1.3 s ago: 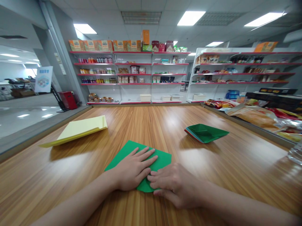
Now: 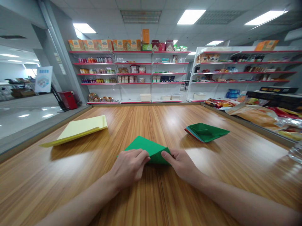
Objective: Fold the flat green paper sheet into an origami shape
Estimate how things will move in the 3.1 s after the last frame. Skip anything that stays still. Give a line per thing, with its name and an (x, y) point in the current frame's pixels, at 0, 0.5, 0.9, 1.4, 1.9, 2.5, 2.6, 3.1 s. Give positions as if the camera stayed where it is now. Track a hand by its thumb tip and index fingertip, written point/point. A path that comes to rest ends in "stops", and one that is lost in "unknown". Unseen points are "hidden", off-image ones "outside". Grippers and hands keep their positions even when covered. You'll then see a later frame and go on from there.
flat green paper sheet: (145, 151) (145, 155) (148, 151) (163, 149) (162, 155) (154, 176) (153, 166) (152, 166)
left hand: (147, 157)/(147, 162) (155, 165)/(156, 171) (150, 158)/(151, 165) (135, 144)/(138, 146) (134, 132)/(132, 139) (141, 144)/(140, 143) (138, 141)/(135, 135) (140, 141)/(140, 143)
right hand: (162, 153)/(166, 165) (158, 162)/(163, 173) (161, 154)/(167, 167) (174, 137)/(178, 150) (182, 126)/(182, 135) (165, 162)/(175, 171) (165, 154)/(171, 165) (166, 151)/(163, 160)

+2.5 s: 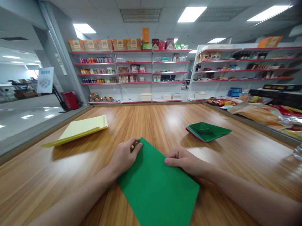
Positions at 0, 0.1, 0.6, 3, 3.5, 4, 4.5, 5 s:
flat green paper sheet: (155, 176) (154, 166) (153, 166) (156, 165) stops
left hand: (141, 144)/(141, 143) (138, 140)/(135, 135) (140, 141)/(140, 143) unknown
right hand: (165, 162)/(176, 171) (165, 154)/(172, 165) (166, 150)/(164, 160) (168, 147)/(166, 157) stops

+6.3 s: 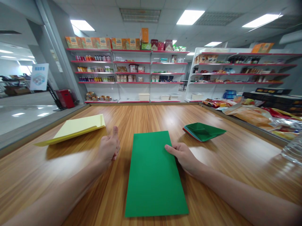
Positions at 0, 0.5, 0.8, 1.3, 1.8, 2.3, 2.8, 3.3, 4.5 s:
flat green paper sheet: (154, 164) (152, 172) (150, 168) (151, 170) (148, 166) (153, 158) (153, 161) (148, 160) (148, 153)
left hand: (120, 128)/(115, 146) (158, 186)/(168, 168) (145, 160)/(144, 144) (153, 181)/(163, 165) (143, 163)/(141, 143) (137, 140)/(139, 145) (144, 148)/(143, 147) (139, 147)/(138, 138) (142, 148)/(143, 147)
right hand: (166, 146)/(163, 155) (160, 154)/(166, 166) (160, 155)/(168, 166) (162, 155)/(168, 164) (161, 153)/(167, 163) (167, 143)/(164, 148) (155, 172)/(150, 146) (169, 148)/(168, 127) (170, 150)/(173, 170)

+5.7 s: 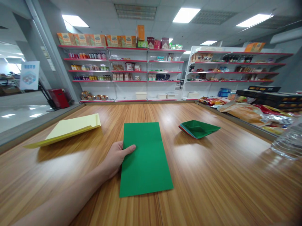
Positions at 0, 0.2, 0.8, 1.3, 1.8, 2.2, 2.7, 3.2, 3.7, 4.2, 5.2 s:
flat green paper sheet: (144, 153) (144, 152) (144, 153) (146, 159) (145, 158) (145, 158) (145, 158) (145, 158) (147, 161) (148, 152) (145, 151)
left hand: (139, 147)/(139, 146) (139, 147)/(139, 146) (138, 146)/(140, 145) (142, 159)/(141, 144) (143, 162)/(142, 143) (144, 161)/(143, 143) (144, 160)/(141, 143) (143, 161)/(140, 143) (147, 167)/(141, 141) (142, 150)/(141, 142) (128, 153)/(136, 138)

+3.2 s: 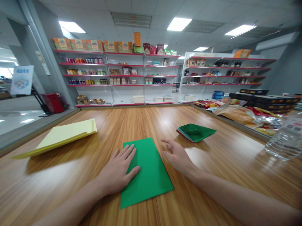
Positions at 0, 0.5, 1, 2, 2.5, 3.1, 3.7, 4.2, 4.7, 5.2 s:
flat green paper sheet: (142, 166) (145, 168) (146, 159) (143, 158) (146, 156) (144, 158) (148, 154) (146, 159) (146, 163) (146, 162)
left hand: (141, 168)/(138, 149) (145, 175)/(138, 147) (139, 157)/(139, 148) (125, 161)/(133, 144) (136, 157)/(138, 149) (140, 168)/(143, 159) (135, 160)/(139, 162) (137, 158)/(138, 161) (137, 157)/(136, 166) (135, 154)/(132, 168)
right hand: (162, 148)/(160, 140) (156, 155)/(152, 154) unknown

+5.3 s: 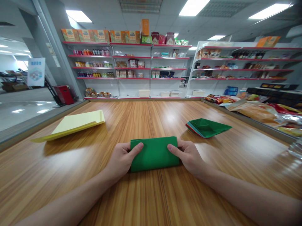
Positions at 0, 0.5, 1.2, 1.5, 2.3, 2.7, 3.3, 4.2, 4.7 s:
left hand: (144, 145)/(141, 158) (145, 146)/(146, 148) (146, 146)/(146, 142) (146, 144)/(142, 141) (144, 143)/(146, 148) (144, 144)/(146, 148) (144, 145)/(146, 149) (144, 145)/(146, 149) (144, 145)/(144, 151)
right hand: (168, 146)/(163, 148) (168, 146)/(163, 145) (170, 140)/(168, 140) (169, 141)/(167, 139) (169, 142)/(168, 148) (169, 142)/(169, 149) (170, 141)/(172, 151) stops

